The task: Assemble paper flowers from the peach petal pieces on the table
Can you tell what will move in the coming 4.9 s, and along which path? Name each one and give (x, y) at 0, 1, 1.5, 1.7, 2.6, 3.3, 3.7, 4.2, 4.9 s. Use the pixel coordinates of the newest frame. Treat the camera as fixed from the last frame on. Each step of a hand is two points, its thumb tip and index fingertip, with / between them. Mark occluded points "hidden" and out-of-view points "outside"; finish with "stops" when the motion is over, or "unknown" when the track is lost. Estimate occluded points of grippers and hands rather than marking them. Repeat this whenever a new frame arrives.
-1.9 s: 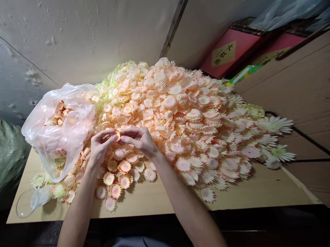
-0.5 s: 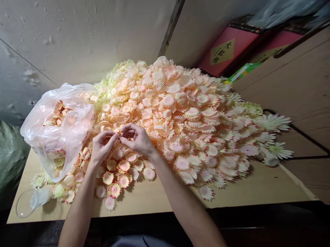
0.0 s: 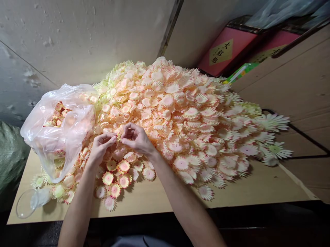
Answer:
red-edged petal stack: (124, 166) (124, 166) (124, 166) (124, 166) (122, 165) (157, 161) (150, 173) (142, 172) (142, 174)
left hand: (117, 139)/(116, 140) (113, 135)/(113, 136) (113, 135)/(112, 135) (113, 135)/(112, 135) (115, 155)/(114, 152) (138, 190)/(140, 184) (150, 203)/(154, 205) (117, 172)/(121, 172) (103, 151)/(102, 158)

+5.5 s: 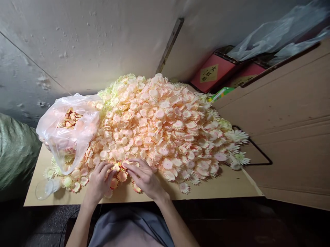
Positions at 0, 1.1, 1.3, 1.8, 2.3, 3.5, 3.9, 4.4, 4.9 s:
red-edged petal stack: (118, 166) (131, 168) (131, 167) (128, 165) (129, 167) (130, 164) (130, 165) (129, 168) (129, 170)
left hand: (114, 171)/(116, 166) (123, 171)/(127, 170) (123, 172)/(128, 170) (122, 169)/(125, 167) (123, 170)/(127, 172) (126, 169)/(130, 167) (127, 171)/(129, 163) (128, 174)/(126, 167) (129, 176)/(126, 169)
right hand: (131, 170)/(123, 165) (137, 171)/(132, 169) (137, 170)/(132, 170) (133, 172)/(129, 163) (134, 168)/(131, 170) (137, 167)/(128, 164) (132, 167)/(131, 163) (135, 170)/(135, 164) (132, 171)/(133, 164)

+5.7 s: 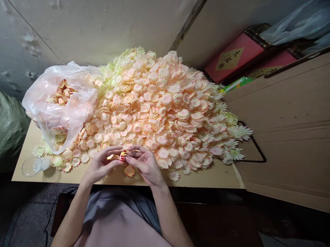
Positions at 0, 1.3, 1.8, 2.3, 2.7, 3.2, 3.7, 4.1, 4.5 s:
red-edged petal stack: (123, 156) (122, 151) (100, 142) (108, 145) (115, 146) (113, 146) (111, 142) (118, 147) (111, 142)
left hand: (121, 162)/(122, 151) (121, 154)/(120, 149) (105, 141)/(102, 140) (112, 147)/(107, 140) (116, 152)/(113, 142) (115, 148)/(115, 143) (114, 146)/(108, 134) (118, 152)/(118, 143) (113, 144)/(110, 137)
right hand: (126, 158)/(128, 151) (126, 153)/(130, 148) (133, 157)/(137, 157) (138, 136)/(146, 131) (122, 150)/(126, 134) (124, 150)/(128, 139) (139, 135)/(146, 130) (124, 148)/(127, 143) (127, 149)/(128, 148)

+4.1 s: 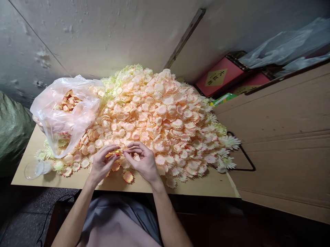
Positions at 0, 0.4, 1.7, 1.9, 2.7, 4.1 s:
red-edged petal stack: (118, 152) (112, 147) (119, 152) (120, 153) (114, 150) (124, 159)
left hand: (118, 157)/(119, 148) (114, 149)/(111, 142) (116, 158)/(118, 150) (117, 159)/(120, 151) (117, 154)/(114, 147) (125, 161)/(127, 154)
right hand: (124, 153)/(127, 148) (127, 154)/(128, 153) (125, 152)/(128, 147) (124, 153)/(127, 147) (129, 154)/(133, 153) (129, 163)/(130, 157)

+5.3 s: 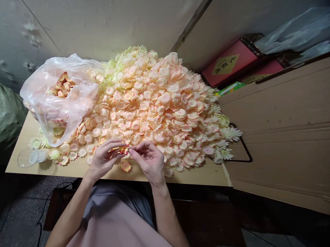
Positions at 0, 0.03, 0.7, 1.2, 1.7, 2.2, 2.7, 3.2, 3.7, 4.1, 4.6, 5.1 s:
red-edged petal stack: (125, 150) (125, 150) (123, 149) (115, 143) (117, 145) (111, 142) (115, 143) (122, 142) (121, 145) (123, 148) (119, 146) (120, 145)
left hand: (123, 155)/(127, 148) (124, 156)/(126, 148) (120, 149)/(121, 148) (113, 140)/(112, 142) (115, 144)/(116, 145) (106, 138)/(107, 140) (114, 143)/(116, 144) (122, 148)/(121, 147) (119, 147)/(122, 145) (121, 149)/(118, 148) (117, 145)/(118, 148) (99, 129)/(97, 121)
right hand: (131, 151)/(137, 150) (131, 150)/(137, 150) (131, 151)/(138, 152) (130, 156)/(139, 156) (124, 151)/(129, 148) (118, 163)/(120, 158) (125, 142)/(126, 132) (127, 145)/(123, 143) (124, 148)/(121, 143) (122, 150)/(131, 145) (127, 145)/(135, 143) (137, 141)/(143, 138)

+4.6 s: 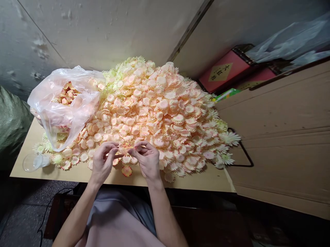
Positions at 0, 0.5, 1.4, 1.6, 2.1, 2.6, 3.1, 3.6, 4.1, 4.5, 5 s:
red-edged petal stack: (120, 150) (121, 150) (123, 148) (122, 151) (112, 144) (100, 138) (115, 145) (121, 148) (122, 150) (126, 155) (113, 147)
left hand: (118, 149)/(119, 153) (101, 135)/(100, 127) (122, 149)/(120, 149) (124, 152)/(118, 150) (115, 142)/(110, 146) (100, 135)/(97, 134) (120, 145)/(118, 147) (121, 152)/(119, 146) (123, 157)/(120, 148) (126, 159)/(126, 152) (117, 150)/(113, 146)
right hand: (128, 149)/(135, 148) (137, 145)/(143, 143) (128, 151)/(135, 149) (128, 150)/(134, 150) (123, 155)/(131, 158) (144, 148)/(150, 148) (140, 137)/(145, 132) (125, 148)/(129, 143) (122, 153)/(128, 147) (124, 152)/(132, 149) (149, 135)/(155, 126)

